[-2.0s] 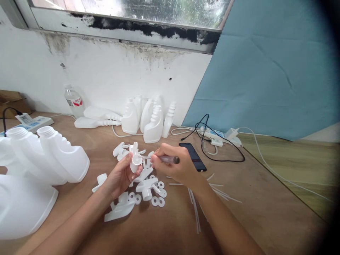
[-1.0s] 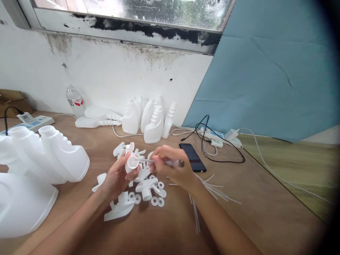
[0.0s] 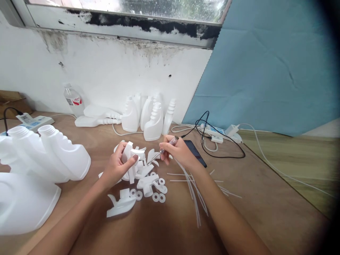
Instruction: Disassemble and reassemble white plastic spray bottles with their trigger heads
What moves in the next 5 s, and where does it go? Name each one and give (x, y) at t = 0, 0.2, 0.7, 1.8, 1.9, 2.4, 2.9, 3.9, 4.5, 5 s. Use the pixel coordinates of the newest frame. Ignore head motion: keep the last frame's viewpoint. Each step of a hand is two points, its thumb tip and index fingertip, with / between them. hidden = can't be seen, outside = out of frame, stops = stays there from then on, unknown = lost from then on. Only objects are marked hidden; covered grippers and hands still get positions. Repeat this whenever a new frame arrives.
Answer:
clear-handled screwdriver: (164, 149) (167, 148) (158, 173) stops
white trigger spray head: (129, 153) (127, 151) (124, 151) (122, 146) stops
white ribbed-neck spray bottle: (98, 111) (98, 111) (98, 111) (98, 111) (97, 113) (109, 103) hidden (140, 229) (127, 229) (137, 214)
white trigger spray head: (117, 115) (117, 115) (117, 115) hidden hidden (111, 66) (191, 117) (181, 123) (199, 112) (242, 101)
left hand: (138, 156)/(134, 150) (134, 156)/(131, 148) (125, 155)/(125, 146) (115, 117)/(119, 114) (114, 116)/(116, 112) (118, 96)/(106, 82) (183, 165)/(177, 134) (177, 168)/(175, 150) (181, 176)/(185, 154) (181, 177)/(183, 162)
right hand: (159, 145)/(166, 149) (162, 151)/(164, 156) (165, 175)/(158, 174) (178, 166)/(171, 161) (178, 166)/(171, 162) (171, 168)/(165, 165) (182, 143)/(175, 126) (183, 141)/(172, 128) (202, 131)/(184, 128) unknown

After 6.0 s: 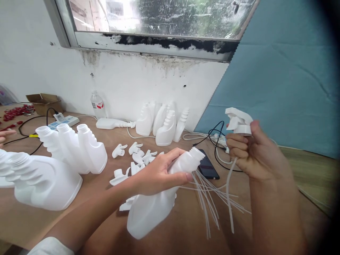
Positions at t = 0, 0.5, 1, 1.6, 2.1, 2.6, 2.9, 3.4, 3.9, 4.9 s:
clear-handled screwdriver: (172, 176) (172, 176) (172, 176) (172, 176) (172, 176) (172, 176) (172, 176) (167, 177) (193, 173) (176, 195)
white ribbed-neck spray bottle: (159, 197) (158, 195) (154, 188) (141, 123) (147, 128) stops
white trigger spray head: (239, 120) (223, 118) (207, 128) (228, 122) (234, 121) (190, 138) (162, 154) (143, 157) (144, 165) (146, 171)
thin translucent dip tube: (228, 188) (211, 180) (197, 164) (202, 154) (210, 150) (190, 176) (190, 182) hidden hidden hidden
left hand: (195, 177)/(194, 167) (194, 176)/(193, 165) (188, 165)/(188, 155) (146, 116)/(137, 106) (153, 120)/(144, 113) (155, 124)/(146, 116) (165, 151)/(165, 151) (141, 149)/(149, 156) (144, 153)/(151, 161) (146, 157)/(151, 165)
right hand: (252, 121)/(246, 132) (231, 120)/(217, 126) (214, 126)/(204, 130) (237, 122)/(230, 125) (241, 124)/(234, 128) (196, 139)/(199, 139) (172, 155)/(172, 151) (175, 173)/(169, 177) (173, 167)/(184, 172) (163, 176)/(174, 194)

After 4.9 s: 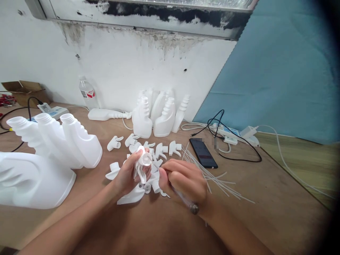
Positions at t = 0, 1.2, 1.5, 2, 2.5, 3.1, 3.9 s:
clear-handled screwdriver: (178, 191) (187, 170) (185, 164) (176, 158) (193, 166) (179, 172) (183, 177)
white trigger spray head: (143, 164) (142, 165) (143, 166) (143, 166) (148, 160) (129, 149) (135, 148)
small white ring washer: hidden hidden hidden (147, 164) (169, 166) (170, 159) (170, 159)
left hand: (143, 150)/(149, 158) (144, 153)/(147, 160) (145, 154)/(148, 161) (146, 153)/(148, 160) (164, 161)/(157, 160) (136, 146)/(133, 147) (128, 117)/(125, 114)
right hand: (163, 171)/(175, 191) (168, 161)/(182, 175) (170, 155)/(184, 167) (168, 150)/(176, 160) (190, 158)/(195, 167) (184, 173)/(176, 170) (189, 175)/(178, 171)

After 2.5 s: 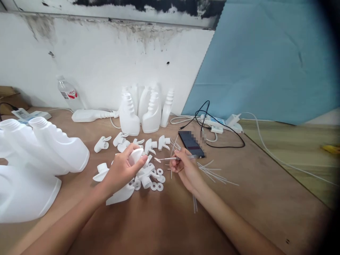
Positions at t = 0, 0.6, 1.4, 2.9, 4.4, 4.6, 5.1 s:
clear-handled screwdriver: (178, 158) (167, 165) (171, 170) stops
white trigger spray head: (137, 157) (118, 148) (126, 147) hidden hidden hidden hidden
white ribbed-neck spray bottle: (89, 115) (89, 115) (88, 114) hidden (105, 153) (107, 156) (107, 156)
white trigger spray head: (115, 114) (115, 114) (114, 113) (242, 124) (181, 118) (157, 131) (138, 120)
thin translucent dip tube: hidden hidden hidden hidden (191, 171) (176, 178) (185, 165)
small white ring washer: (157, 160) (159, 153) stops
left hand: (148, 157)/(142, 156) (122, 144)/(120, 146) (114, 116)/(111, 113) (197, 179)/(197, 143) (141, 144)/(137, 134) (142, 127)/(144, 128) (136, 119)/(141, 124)
right hand: (175, 150)/(180, 159) (172, 166)/(164, 164) (177, 167)/(166, 164) unknown

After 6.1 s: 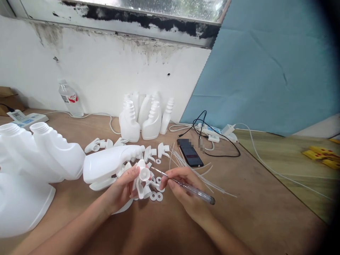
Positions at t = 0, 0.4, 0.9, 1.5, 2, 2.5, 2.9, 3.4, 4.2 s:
clear-handled screwdriver: (187, 187) (176, 207) (184, 191) (182, 206) (183, 203) (183, 182) (180, 178) (181, 179) hidden
white trigger spray head: (142, 177) (145, 178) (144, 180) (145, 181) (144, 181) (146, 186) (142, 176) (139, 171) (155, 179)
left hand: (141, 166)/(148, 171) (146, 170)/(148, 178) (145, 171)/(146, 180) (147, 173)/(149, 179) (145, 172)/(147, 180) (152, 177)/(153, 185) (150, 176)/(147, 176) (147, 174)/(145, 167) (151, 191)/(160, 172)
right hand: (168, 180)/(170, 179) (161, 190)/(157, 193) (163, 181)/(163, 188) (162, 190)/(161, 194) (162, 188)/(162, 193) (167, 181)/(172, 186) (165, 178)/(171, 183) (165, 175)/(168, 180) (160, 187)/(159, 164)

